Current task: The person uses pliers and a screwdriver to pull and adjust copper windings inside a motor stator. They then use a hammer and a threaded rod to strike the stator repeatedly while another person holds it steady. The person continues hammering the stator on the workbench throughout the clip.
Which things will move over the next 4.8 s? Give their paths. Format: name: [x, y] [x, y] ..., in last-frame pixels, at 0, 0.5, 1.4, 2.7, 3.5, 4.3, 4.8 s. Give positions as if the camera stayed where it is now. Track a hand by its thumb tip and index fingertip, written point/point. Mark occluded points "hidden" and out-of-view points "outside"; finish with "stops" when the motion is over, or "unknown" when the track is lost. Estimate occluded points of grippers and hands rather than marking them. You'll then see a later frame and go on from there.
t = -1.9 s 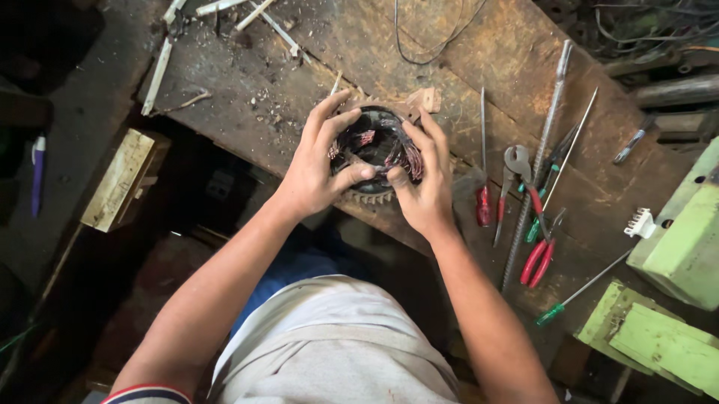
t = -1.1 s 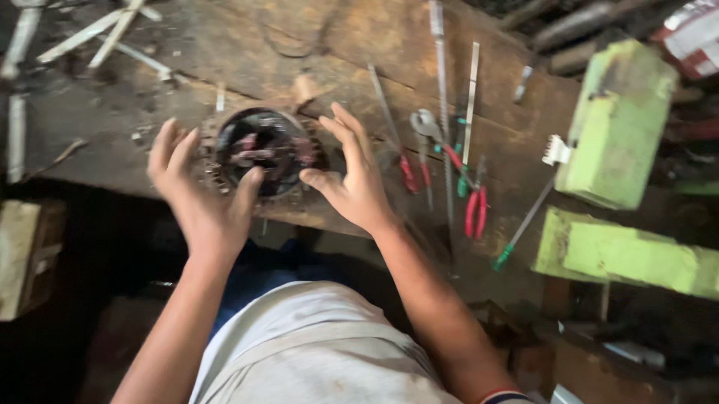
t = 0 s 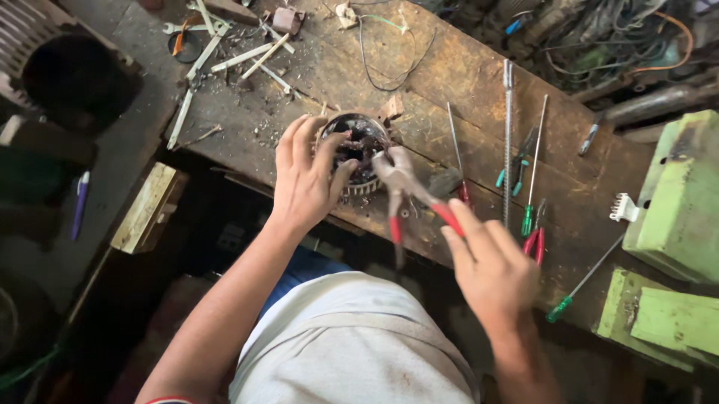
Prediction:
finned motor stator with copper windings: [355, 153] [337, 144] [340, 151] [340, 151] [348, 146] [359, 147] [365, 146]
large red-handled cutting pliers: [412, 202] [325, 140] [331, 176] [348, 175] [326, 183] [381, 180] [398, 189]
left hand: [353, 168]/[342, 140] [291, 125]/[284, 103] [331, 199]/[316, 188] [325, 178]/[314, 154] [294, 161]/[292, 112] [334, 167]/[341, 121] [349, 177]/[357, 136]
right hand: [446, 230]/[457, 202] [319, 135]/[325, 111] [312, 231]/[319, 221] [343, 207]/[362, 194] [314, 218]/[302, 211] [393, 214]/[410, 205] [414, 226]/[419, 228]

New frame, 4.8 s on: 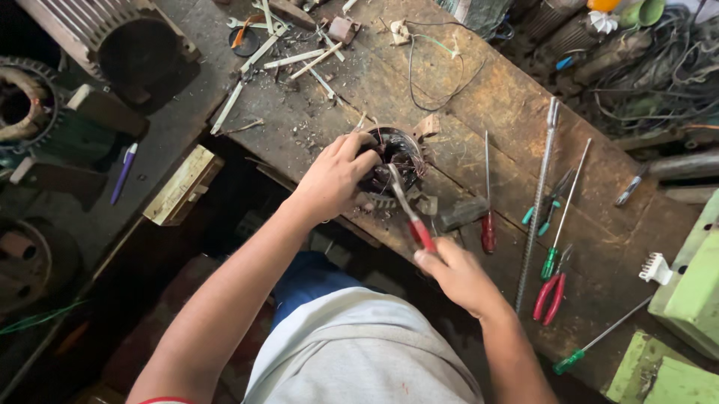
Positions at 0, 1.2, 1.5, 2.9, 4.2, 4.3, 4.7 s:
large red-handled cutting pliers: [411, 213] [512, 223] [497, 225] [387, 205] [406, 215] [402, 222] [422, 243]
left hand: [362, 196]/[376, 158] [354, 195]/[365, 153] [350, 186]/[357, 148] [345, 191]/[366, 153] [365, 205]/[386, 164] [367, 207]/[387, 168] [373, 222]/[396, 182]
right hand: [418, 255]/[424, 257] [491, 243]/[499, 251] [495, 270]/[499, 266] [408, 251]/[401, 267] [395, 262]/[375, 243] [375, 255]/[370, 249] [400, 259]/[411, 248]

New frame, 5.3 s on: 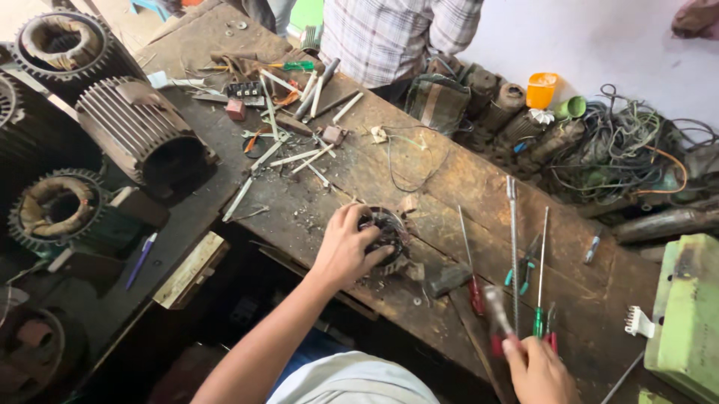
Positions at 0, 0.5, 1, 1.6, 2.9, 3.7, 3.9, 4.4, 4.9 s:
finned motor stator with copper windings: [377, 238] [372, 250] [372, 249] [369, 249] [374, 250] [367, 248] stops
large red-handled cutting pliers: [502, 325] [473, 264] [473, 264] [473, 264] [435, 327] [327, 248] [318, 229] [327, 254] [358, 278]
left hand: [391, 252]/[379, 234] [367, 235]/[346, 204] [352, 211]/[343, 198] [348, 210]/[342, 199] [362, 270]/[377, 203] [323, 241]/[333, 181] [305, 258]/[300, 239] [343, 291]/[354, 282] [380, 305]/[372, 302]
right hand: [505, 342]/[519, 344] [435, 272]/[464, 254] [359, 224]/[384, 187] [392, 210]/[392, 197] [452, 354]/[455, 336] [358, 281]/[355, 260] [346, 261]/[347, 244] [344, 303]/[351, 274] [365, 346]/[364, 343]

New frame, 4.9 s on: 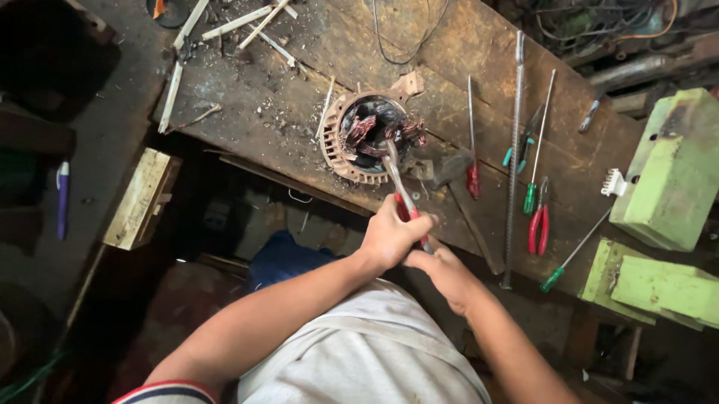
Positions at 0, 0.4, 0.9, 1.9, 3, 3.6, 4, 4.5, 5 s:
finned motor stator with copper windings: [368, 136] [368, 136] [368, 136] [381, 135] [383, 130] [379, 135] stops
large red-handled cutting pliers: [401, 191] [407, 183] [465, 196] [546, 187] [536, 130] [528, 155] [538, 169] [426, 207] [416, 198]
left hand: [432, 218]/[413, 212] [433, 208]/[419, 209] [459, 228]/[444, 211] [415, 173]/[411, 117] [400, 135]/[397, 97] [413, 160]/[412, 114] [436, 220]/[442, 202] [424, 212]/[421, 206] [455, 236]/[418, 204]
right hand: [408, 256]/[400, 249] [399, 232]/[402, 217] [470, 222]/[486, 208] [533, 195]/[547, 199] [409, 125]/[443, 77] [489, 170]/[504, 171] [527, 191]/[523, 191] [467, 247]/[452, 250] [421, 246]/[420, 240]

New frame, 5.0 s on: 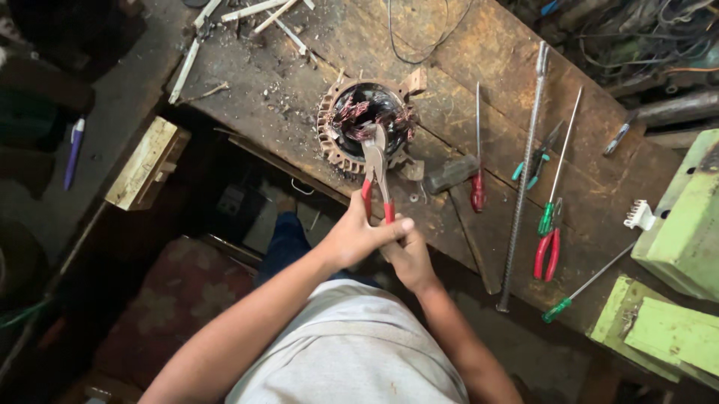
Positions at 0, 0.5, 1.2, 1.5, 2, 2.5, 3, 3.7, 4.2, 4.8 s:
finned motor stator with copper windings: [366, 125] [366, 125] [366, 125] [366, 125] [366, 125] [362, 115] [349, 91] [334, 112] [351, 132] [360, 140]
large red-handled cutting pliers: [377, 183] [364, 184] [385, 187] [389, 192] [513, 223] [510, 205] stops
red-handled screwdriver: [479, 157] [479, 157] [479, 157] [479, 157] [479, 157] [479, 157] [479, 157] [479, 157] [479, 157] [471, 223]
left hand: [405, 222]/[379, 189] [390, 230]/[374, 206] [330, 167]/[324, 164] [315, 140]/[308, 135] [344, 137]/[346, 108] [334, 137]/[305, 53] [321, 66]/[305, 30] [283, 100]/[281, 119] [341, 128]/[332, 78] [332, 135]/[321, 106]
right hand: [376, 234]/[376, 227] [349, 240]/[351, 228] [395, 213]/[408, 195] [381, 196]/[399, 196] [507, 216]/[520, 206] [402, 145]/[418, 120] [402, 72]/[414, 72] outside/[383, 10] [482, 191]/[497, 180] [478, 265]/[477, 237]

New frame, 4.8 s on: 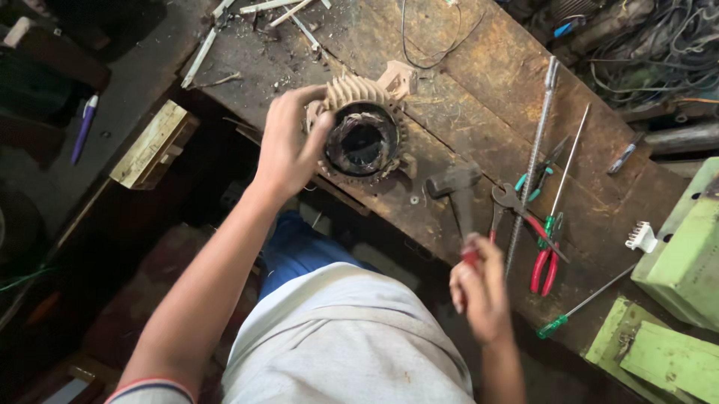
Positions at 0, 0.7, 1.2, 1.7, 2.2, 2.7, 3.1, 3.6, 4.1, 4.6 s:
finned motor stator with copper windings: [359, 132] [362, 139] [365, 138] [364, 126] [365, 128] [355, 124] [349, 115] [345, 118] [352, 128] [355, 127]
red-handled screwdriver: [467, 230] [388, 227] [370, 192] [363, 183] [377, 221] [364, 217] [354, 200] [401, 174] [562, 224] [555, 206]
left hand: [328, 118]/[320, 89] [395, 82]/[372, 83] [401, 72]/[382, 74] [405, 53]/[386, 59] [358, 173]/[372, 73] [335, 126]/[358, 52] [328, 97]/[345, 36] [332, 132]/[340, 53] [354, 130]/[347, 78] [357, 121]/[363, 85]
right hand: [466, 264]/[468, 236] [393, 269]/[403, 242] [377, 228]/[389, 207] [362, 206]/[375, 194] [398, 257]/[389, 219] [321, 243]/[350, 222] [306, 154]/[316, 164] [378, 170]/[390, 172] [628, 276]/[599, 247] [579, 237]/[566, 225]

